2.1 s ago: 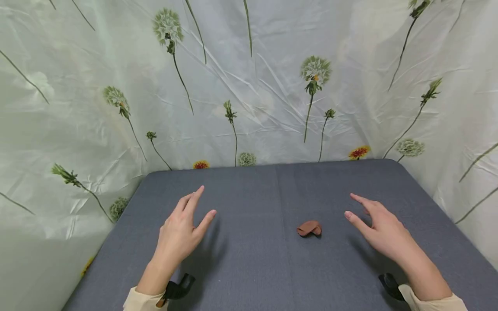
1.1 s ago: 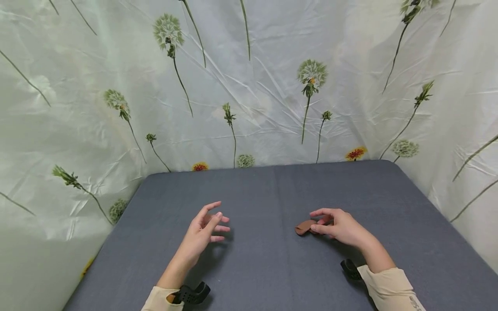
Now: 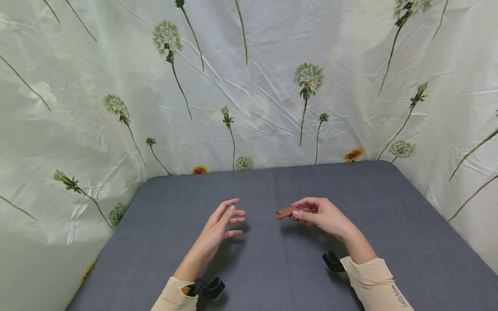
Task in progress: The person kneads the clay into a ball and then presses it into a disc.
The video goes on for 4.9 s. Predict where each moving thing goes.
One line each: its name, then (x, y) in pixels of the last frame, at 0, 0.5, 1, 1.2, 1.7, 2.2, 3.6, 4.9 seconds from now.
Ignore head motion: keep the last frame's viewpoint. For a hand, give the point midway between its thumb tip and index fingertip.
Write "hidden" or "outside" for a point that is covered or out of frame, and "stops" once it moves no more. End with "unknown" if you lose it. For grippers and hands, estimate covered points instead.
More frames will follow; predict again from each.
brown clay lump: (287, 213) (267, 206) (263, 203) (263, 202) (264, 207) (272, 209) (268, 212) (250, 210)
left hand: (236, 204) (257, 187) (258, 178) (256, 178) (249, 174) (257, 180) (251, 173) (225, 164)
right hand: (291, 212) (271, 206) (265, 202) (263, 195) (263, 185) (273, 174) (266, 177) (251, 189)

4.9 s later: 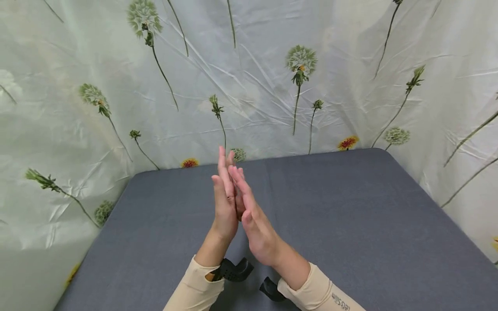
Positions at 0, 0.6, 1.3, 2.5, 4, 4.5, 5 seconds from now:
brown clay lump: (240, 208) (272, 204) (268, 200) (250, 203) (264, 200) (240, 202) (252, 200)
left hand: (212, 159) (247, 172) (246, 171) (227, 168) (240, 166) (216, 158) (231, 165)
right hand: (242, 186) (279, 160) (275, 163) (256, 172) (264, 165) (242, 180) (256, 168)

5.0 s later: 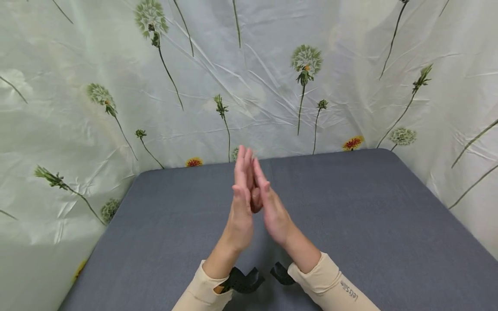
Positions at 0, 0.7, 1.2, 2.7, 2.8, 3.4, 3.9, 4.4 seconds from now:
brown clay lump: (256, 200) (263, 196) (267, 196) (267, 196) (259, 197) (264, 199) (244, 203) (262, 198)
left hand: (236, 165) (241, 167) (247, 168) (249, 173) (237, 167) (243, 169) (219, 162) (241, 167)
right hand: (260, 168) (267, 164) (271, 163) (268, 165) (262, 168) (266, 166) (245, 180) (267, 165)

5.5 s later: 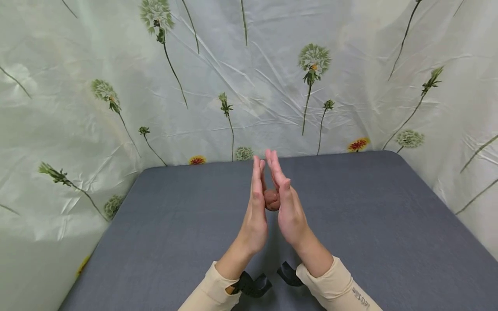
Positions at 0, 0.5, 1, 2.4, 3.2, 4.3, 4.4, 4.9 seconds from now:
brown clay lump: (272, 200) (249, 204) (276, 203) (242, 206) (250, 206) (262, 209) (258, 210) (266, 207)
left hand: (252, 170) (226, 161) (256, 174) (214, 158) (227, 163) (240, 170) (235, 167) (243, 167)
right hand: (277, 165) (250, 182) (280, 164) (244, 187) (254, 181) (259, 177) (255, 180) (268, 173)

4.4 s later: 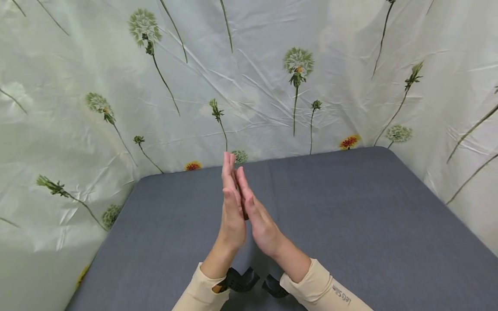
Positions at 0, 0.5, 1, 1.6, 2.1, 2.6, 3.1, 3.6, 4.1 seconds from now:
brown clay lump: (245, 209) (253, 206) (247, 205) (258, 204) (237, 204) (263, 204) (245, 203) (248, 204) (251, 202)
left hand: (222, 169) (230, 168) (224, 168) (235, 172) (214, 164) (244, 176) (226, 165) (227, 168) (231, 168)
right hand: (242, 181) (253, 173) (249, 176) (259, 168) (234, 186) (264, 163) (244, 177) (250, 173) (253, 170)

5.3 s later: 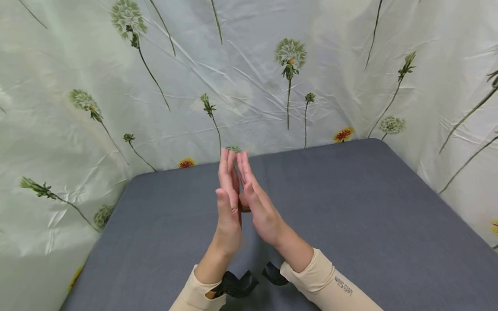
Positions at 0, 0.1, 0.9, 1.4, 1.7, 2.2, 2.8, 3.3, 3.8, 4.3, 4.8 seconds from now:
brown clay lump: (244, 203) (238, 204) (237, 203) (246, 202) (226, 207) (246, 202) (231, 203) (224, 206) (250, 202) (227, 204) (238, 203)
left hand: (216, 165) (204, 162) (207, 166) (222, 168) (198, 163) (222, 169) (208, 164) (188, 162) (225, 169) (204, 162) (210, 167)
right hand: (242, 166) (233, 173) (238, 171) (243, 168) (227, 182) (243, 168) (228, 180) (228, 181) (248, 165) (225, 183) (237, 173)

